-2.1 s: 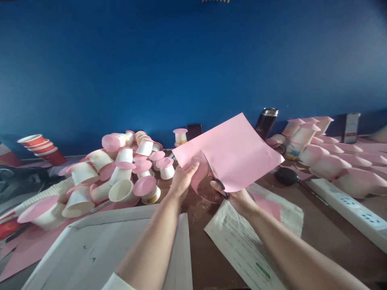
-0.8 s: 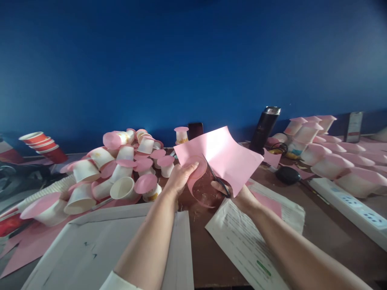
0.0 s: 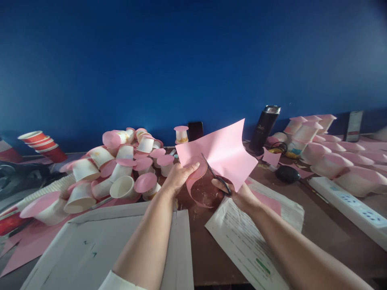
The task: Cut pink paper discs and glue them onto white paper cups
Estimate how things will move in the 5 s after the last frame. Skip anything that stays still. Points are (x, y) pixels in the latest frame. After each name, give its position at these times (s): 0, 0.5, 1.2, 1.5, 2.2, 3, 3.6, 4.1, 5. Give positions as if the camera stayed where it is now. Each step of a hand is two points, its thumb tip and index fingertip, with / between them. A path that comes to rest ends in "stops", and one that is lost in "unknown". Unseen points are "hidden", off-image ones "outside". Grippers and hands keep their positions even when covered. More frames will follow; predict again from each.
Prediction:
large pink paper sheet: (224, 155) (220, 155) (215, 157) (215, 158) (214, 158) (215, 160) (215, 160) (220, 153) (217, 157)
left hand: (200, 163)/(199, 162) (199, 162)/(198, 164) (196, 160)/(194, 165) (196, 160)/(193, 161) (198, 162)/(193, 166) (198, 163)/(188, 172) (194, 162)/(185, 170) (197, 159)/(197, 165) unknown
right hand: (212, 181)/(219, 185) (212, 182)/(216, 183) (211, 182)/(208, 180) (210, 183)/(209, 181) (211, 182)/(209, 180) (211, 182)/(209, 182) (210, 184)/(209, 184) (217, 172)/(215, 175) (212, 179)/(208, 177)

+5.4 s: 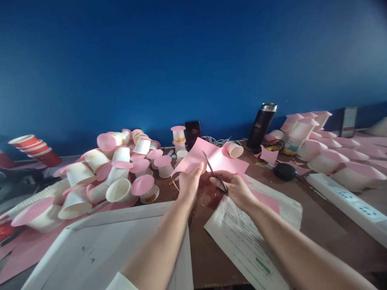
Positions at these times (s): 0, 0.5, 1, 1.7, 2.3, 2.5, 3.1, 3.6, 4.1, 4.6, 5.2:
left hand: (203, 162)/(201, 174) (202, 162)/(202, 169) (200, 161)/(201, 168) (199, 160)/(199, 168) (197, 159)/(197, 165) (197, 159)/(197, 165) (195, 157)/(195, 166) (202, 161)/(201, 166) (200, 160)/(200, 166) stops

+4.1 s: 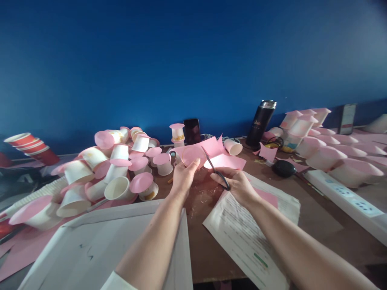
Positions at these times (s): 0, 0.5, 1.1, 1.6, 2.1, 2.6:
black-handled scissors: (215, 170) (215, 170) (215, 171) (216, 168) (238, 160) (232, 174)
large pink paper sheet: (216, 155) (216, 155) (217, 154) (219, 155) (228, 152) (241, 164)
right hand: (211, 174)/(208, 172) (211, 174)/(209, 171) (210, 175)/(208, 172) (211, 173)/(210, 170) (235, 154)/(232, 162) (220, 182)/(225, 164)

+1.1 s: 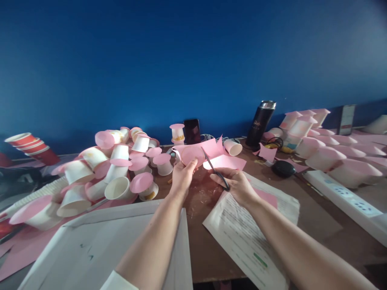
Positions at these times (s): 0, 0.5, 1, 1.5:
black-handled scissors: (215, 171) (216, 169) (237, 160) (232, 174)
large pink paper sheet: (216, 155) (219, 156) (227, 152) (241, 165)
right hand: (210, 176)/(208, 172) (211, 173)/(210, 171) (235, 154)/(231, 162) (220, 182)/(224, 164)

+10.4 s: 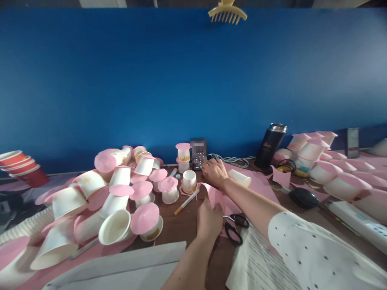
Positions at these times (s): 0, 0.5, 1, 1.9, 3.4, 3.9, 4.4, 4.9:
black-handled scissors: (230, 224) (230, 224) (230, 224) (230, 218) (234, 207) stops
pink paper disc: (212, 196) (213, 196) (209, 193) (204, 188) (209, 186) (208, 187) (209, 188) (212, 189)
left hand: (218, 203)/(207, 190) (219, 204)/(207, 190) (212, 196)/(210, 194) (211, 193)/(207, 197) (216, 190)/(207, 198) (215, 190)/(208, 195) (215, 191)/(210, 198) (218, 192)/(213, 197)
right hand: (203, 168)/(203, 167) (203, 169)/(203, 168) (223, 174)/(222, 177) (238, 225)/(235, 219) (236, 213)/(229, 207) (236, 210)/(228, 207) (233, 211)/(226, 207) (232, 211)/(226, 207)

